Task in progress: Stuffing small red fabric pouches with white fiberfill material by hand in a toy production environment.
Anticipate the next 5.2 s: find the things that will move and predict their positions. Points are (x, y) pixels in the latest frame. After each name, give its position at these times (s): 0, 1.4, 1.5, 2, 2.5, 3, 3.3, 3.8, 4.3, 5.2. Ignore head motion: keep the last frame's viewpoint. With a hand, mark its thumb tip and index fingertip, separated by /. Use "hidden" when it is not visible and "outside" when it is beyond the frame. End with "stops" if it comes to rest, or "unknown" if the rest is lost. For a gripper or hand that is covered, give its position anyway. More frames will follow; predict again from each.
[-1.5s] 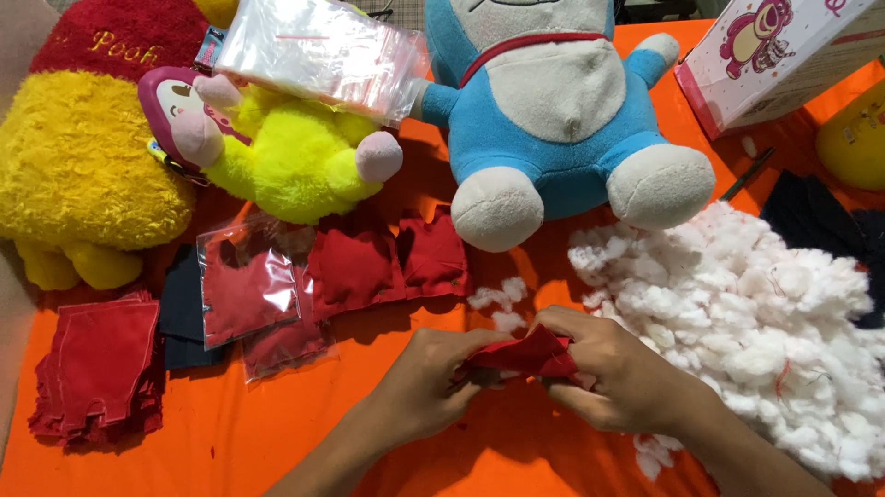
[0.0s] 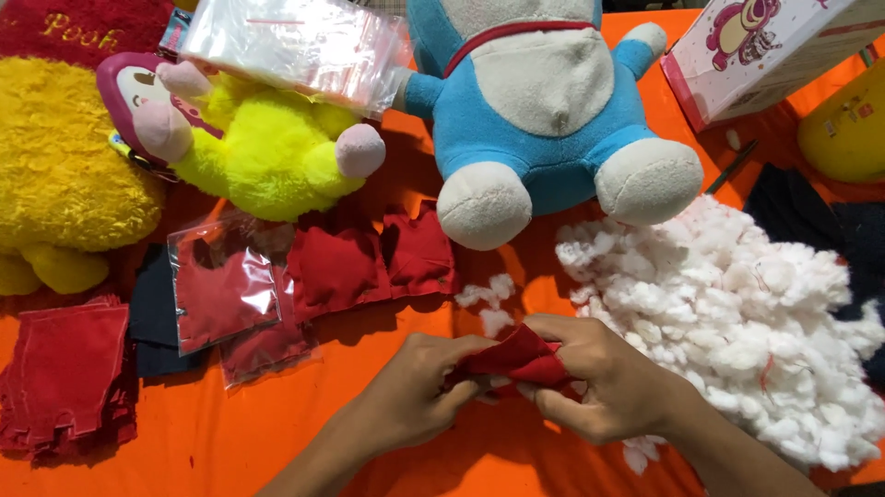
left hand: (495, 381)/(516, 357) (500, 371)/(503, 366) (493, 365)/(495, 366) (483, 377)/(509, 348) (483, 370)/(504, 346) (492, 374)/(504, 337) (481, 371)/(508, 344) (494, 373)/(502, 361) (495, 369)/(500, 367) (483, 377)/(507, 362)
right hand: (528, 390)/(526, 397) (514, 388)/(494, 364) (515, 388)/(504, 346) (519, 381)/(515, 365) (516, 373)/(516, 359) (518, 375)/(512, 353) (523, 376)/(502, 369) (528, 376)/(522, 373) (512, 377)/(492, 367) (505, 404)/(485, 391)

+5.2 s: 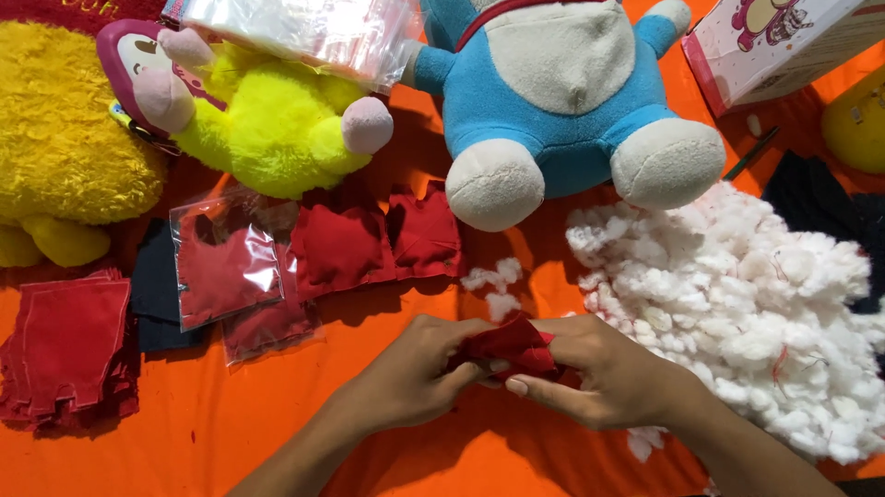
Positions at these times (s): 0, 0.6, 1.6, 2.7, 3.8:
red fabric pouch: (509, 349) (513, 348) (409, 241) (486, 311) (516, 359)
left hand: (488, 361)/(514, 346) (486, 366)/(483, 372) (415, 272)/(411, 291) (483, 340)/(488, 329) (534, 399)/(551, 325)
right hand: (511, 388)/(491, 374) (506, 388)/(500, 372) (506, 334)/(481, 293) (572, 321)/(547, 313) (840, 262)/(822, 293)

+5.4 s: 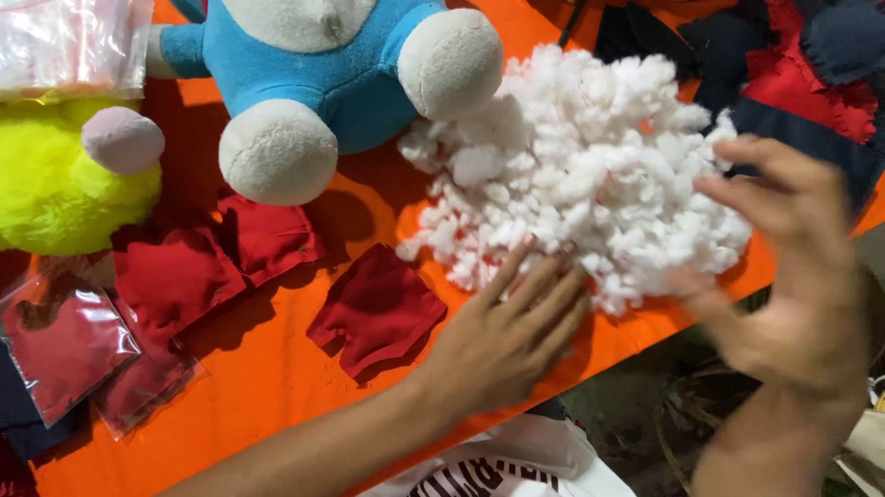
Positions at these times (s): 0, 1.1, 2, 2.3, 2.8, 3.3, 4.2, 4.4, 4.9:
red fabric pouch: (376, 312) (376, 312) (397, 284) (406, 298) (368, 286) (376, 286) (378, 301) stops
pile of white fiberfill: (581, 179) (560, 193) (524, 180) (545, 179) stops
left hand: (564, 356)/(592, 296) (523, 320)/(472, 177) (415, 319)/(378, 247) (386, 322)/(371, 255) (344, 284)/(329, 264) (337, 281)/(331, 263) (352, 284)/(315, 307) (340, 287)/(330, 290) (335, 282)/(324, 301)
right hand: (681, 274)/(718, 187) (577, 302)/(664, 154) (477, 308)/(477, 259) (459, 283)/(425, 271) (427, 259)/(411, 249) (453, 250)/(420, 242) (409, 251)/(394, 244) (380, 255)/(380, 245) (378, 243)/(340, 235)

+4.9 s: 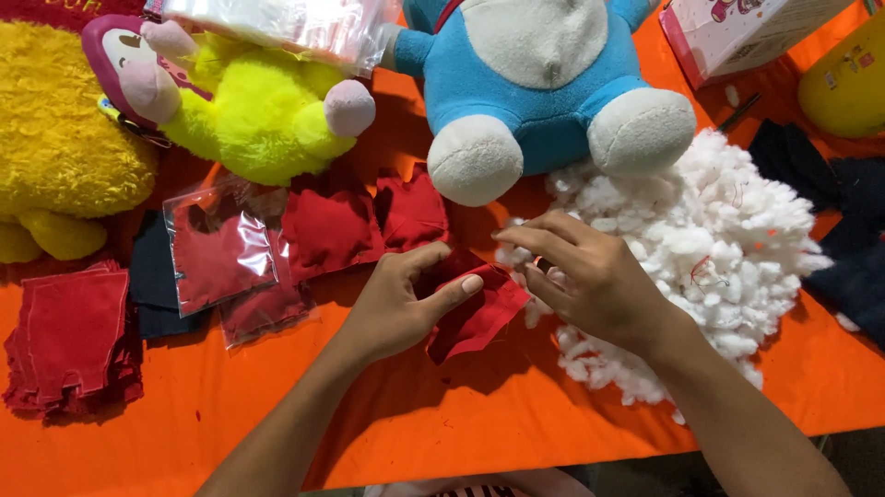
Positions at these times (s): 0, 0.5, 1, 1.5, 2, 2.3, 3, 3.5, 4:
left hand: (475, 280)/(457, 294) (473, 280)/(453, 296) (473, 280)/(453, 295) (475, 281)/(450, 298) (472, 278)/(451, 294) (472, 277)/(448, 295) (471, 278)/(455, 294) (494, 296)/(507, 284) (486, 281)/(498, 270)
right hand: (522, 260)/(499, 243) (520, 278)/(521, 273) (524, 282)/(510, 275) (520, 285)/(518, 276) (518, 289)/(526, 282) (519, 287)/(521, 284) (507, 293)/(508, 283) (512, 277)/(492, 258) (519, 266)/(498, 257)

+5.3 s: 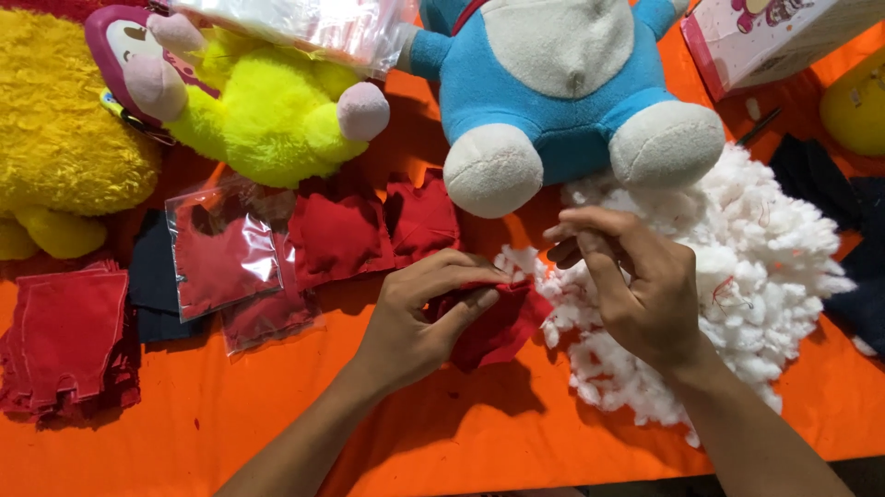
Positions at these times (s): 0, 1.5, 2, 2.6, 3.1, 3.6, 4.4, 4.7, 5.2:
red fabric pouch: (495, 320) (491, 299) (513, 298) (511, 299) (518, 291) (500, 307) (506, 308) (504, 299) (503, 299)
left hand: (493, 288)/(506, 276) (509, 310)/(503, 258) (502, 313)/(509, 276) (500, 312)/(507, 278) (501, 307)/(508, 274) (496, 313)/(501, 281) stops
right hand: (592, 228)/(571, 213) (535, 287)/(516, 276) (522, 316)/(530, 303) (524, 308)/(540, 309) (523, 310)/(542, 305) (512, 325)/(523, 322) (511, 330)/(545, 327) (515, 326)/(554, 323) (515, 313)/(538, 327)

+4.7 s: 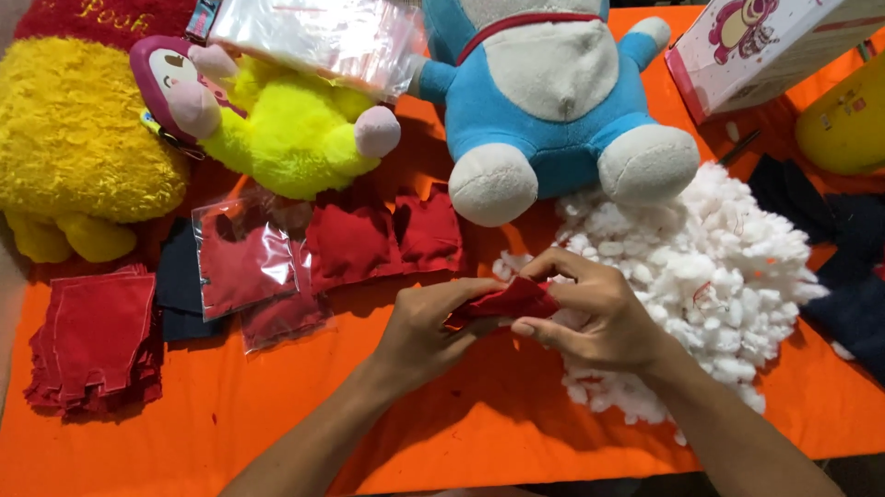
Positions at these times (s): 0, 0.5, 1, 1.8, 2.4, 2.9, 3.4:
red fabric pouch: (503, 304) (502, 304) (499, 304) (489, 289) (485, 284) (476, 291) (476, 292)
left hand: (502, 318)/(507, 288) (497, 317)/(506, 290) (494, 313)/(507, 288) (483, 290)/(483, 281) (477, 286)/(467, 291) (468, 287)/(462, 292) (469, 291)/(465, 296)
right hand: (513, 327)/(549, 326) (513, 316)/(534, 329) (521, 304)/(525, 311) (518, 324)/(514, 306) (519, 310)/(528, 310) (525, 297)/(510, 271) (527, 297)/(525, 296)

